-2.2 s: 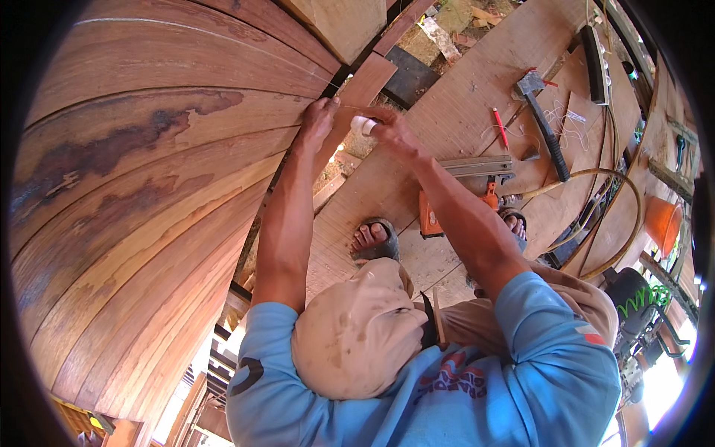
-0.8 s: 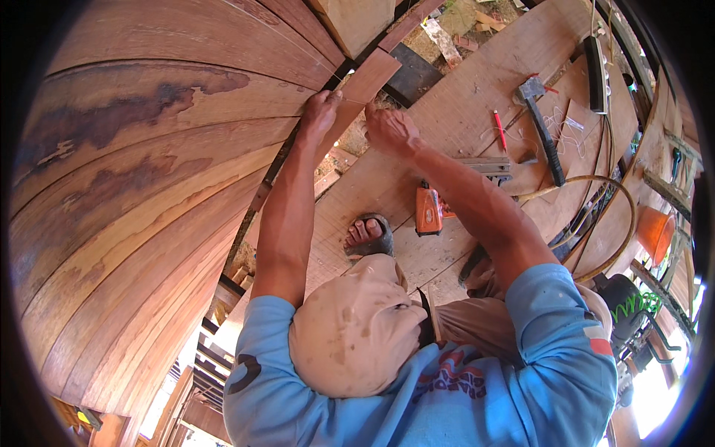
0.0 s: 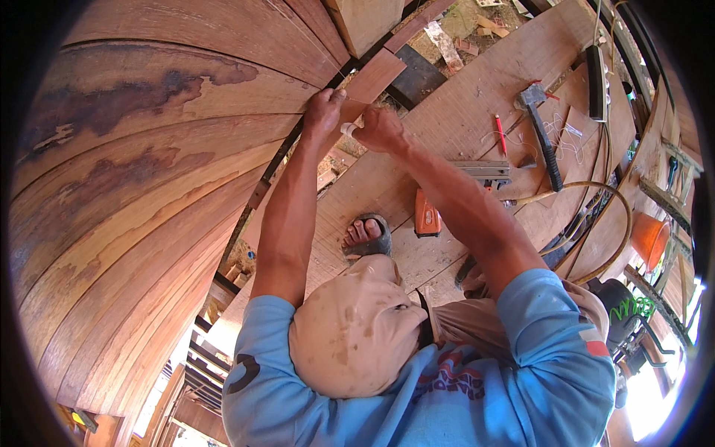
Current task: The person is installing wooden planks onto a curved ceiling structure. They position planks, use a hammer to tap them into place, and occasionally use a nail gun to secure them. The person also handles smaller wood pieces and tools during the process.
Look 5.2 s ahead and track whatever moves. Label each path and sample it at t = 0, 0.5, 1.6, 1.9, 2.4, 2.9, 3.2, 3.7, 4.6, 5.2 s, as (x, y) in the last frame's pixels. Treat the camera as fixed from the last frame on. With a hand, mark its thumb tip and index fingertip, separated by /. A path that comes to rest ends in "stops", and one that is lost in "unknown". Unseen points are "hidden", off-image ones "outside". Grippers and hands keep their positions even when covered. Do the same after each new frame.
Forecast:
thin white string: (246, 16) (246, 16) (271, 24) (250, 25) (231, 29) (233, 39) (230, 29) (256, 28) (266, 23) (253, 27)
left hand: (344, 89)/(340, 97) (346, 78)/(342, 74) (352, 80)/(346, 78) (348, 98)/(343, 90) (347, 103)/(348, 99) (343, 100)/(347, 93) (344, 98)/(345, 91) (348, 89)/(340, 85) (351, 80)/(345, 79) (365, 101)/(340, 85)
right hand: (343, 128)/(367, 121) (346, 129)/(365, 123) (355, 130)/(358, 120) (354, 129)/(370, 118) (363, 128)/(370, 117) (360, 129)/(371, 122) (362, 128)/(370, 119) (361, 121)/(368, 115) stops

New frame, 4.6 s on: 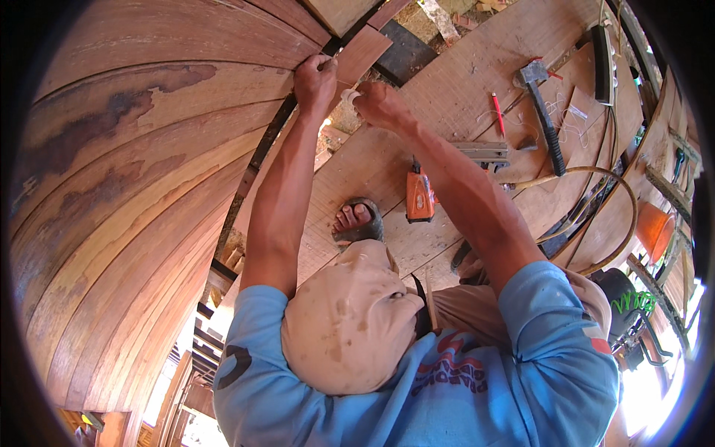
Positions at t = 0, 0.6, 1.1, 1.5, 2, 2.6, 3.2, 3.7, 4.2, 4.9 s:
thin white string: (240, 11) (227, 17) (219, 13) (275, 18) (265, 23) (270, 25) (286, 25) (285, 20) (278, 19) (261, 20)
left hand: (334, 61)/(328, 59) (349, 82)/(323, 67) (358, 85)/(328, 63) (361, 82)/(329, 55) (362, 85)/(329, 62) (358, 85)/(325, 58) (349, 94)/(326, 66) (349, 95)/(327, 68) (340, 81)/(326, 67) (341, 75)/(315, 62)
right hand: (347, 97)/(354, 99) (350, 98)/(352, 99) (360, 103)/(353, 98) (360, 101)/(354, 96) (359, 99)/(352, 95) (359, 98)/(356, 95) (352, 94)/(361, 95) (349, 92)/(363, 92) (344, 91)/(341, 96) (374, 103)/(367, 104)

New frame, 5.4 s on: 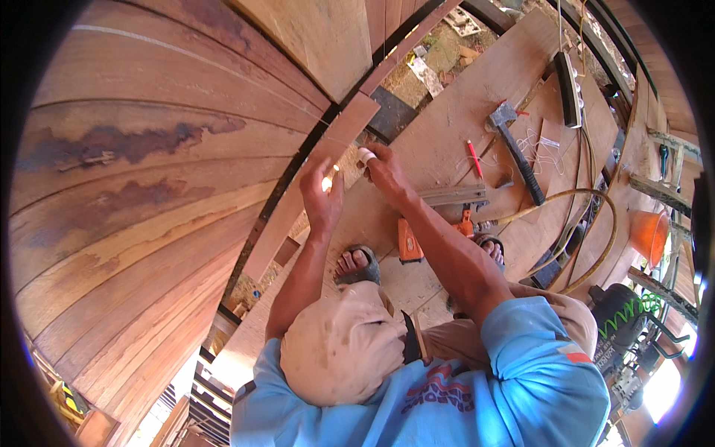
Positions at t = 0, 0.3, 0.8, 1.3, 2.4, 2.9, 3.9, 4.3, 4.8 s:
left hand: (339, 177)/(327, 162) (320, 185)/(313, 176) (388, 382)/(371, 343) unknown
right hand: (362, 154)/(357, 153) (379, 150)/(375, 151) (510, 258)/(503, 259) (606, 354)/(593, 346) unknown

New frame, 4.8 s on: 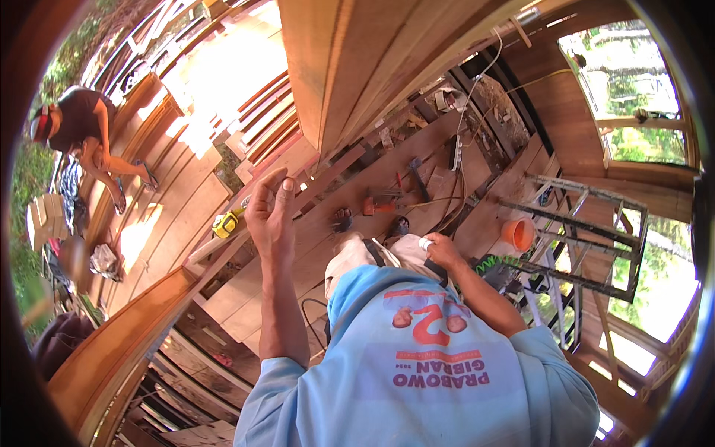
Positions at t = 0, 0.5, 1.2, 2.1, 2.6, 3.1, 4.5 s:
cigarette: (294, 183) (298, 166) hidden hidden hidden hidden hidden
left hand: (289, 181)/(286, 170) (282, 160)/(282, 148) outside outside (501, 7)/outside (609, 116)/(602, 71) (547, 122)/(537, 107)
right hand: (425, 244)/(424, 241) (425, 250)/(425, 246) (434, 255)/(431, 256) (434, 266)/(432, 266) (442, 260)/(440, 262) (486, 246)/(481, 245) (479, 269)/(474, 270)

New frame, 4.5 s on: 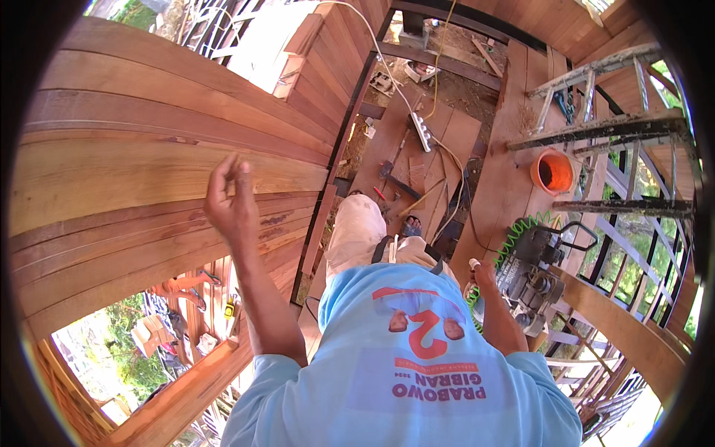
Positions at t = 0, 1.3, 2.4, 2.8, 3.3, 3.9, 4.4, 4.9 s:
short wooden board: (304, 35) (305, 32) (349, 139) (353, 192) (320, 189) (323, 185) stops
left hand: (243, 163)/(237, 155) (305, 52)/(293, 44) (339, 169)/(348, 165) (347, 230)/(348, 222) (319, 209)/(323, 205) (322, 207)/(322, 204) (324, 212)/(324, 212) (320, 200)/(313, 196)
right hand: (472, 261)/(470, 263) (418, 248)/(418, 252) (418, 195)/(414, 196) (356, 206)/(357, 205) (319, 193)/(322, 192) (321, 185)/(324, 184) (320, 181)/(322, 178) (319, 181)/(321, 177)

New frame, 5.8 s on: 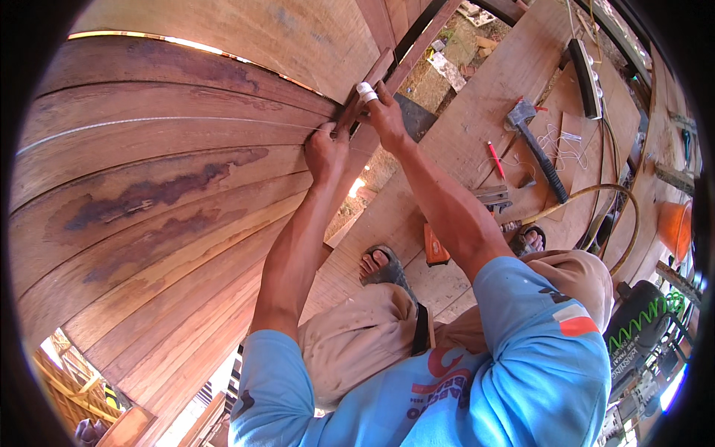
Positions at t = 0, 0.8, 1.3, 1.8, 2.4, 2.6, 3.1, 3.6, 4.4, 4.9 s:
left hand: (347, 126)/(336, 124) (351, 125)/(341, 122) (356, 128)/(344, 120) stops
right hand: (362, 88)/(377, 83) (368, 88)/(381, 84) (377, 88)/(380, 82) (382, 83)/(379, 84) (389, 82)/(380, 85) stops

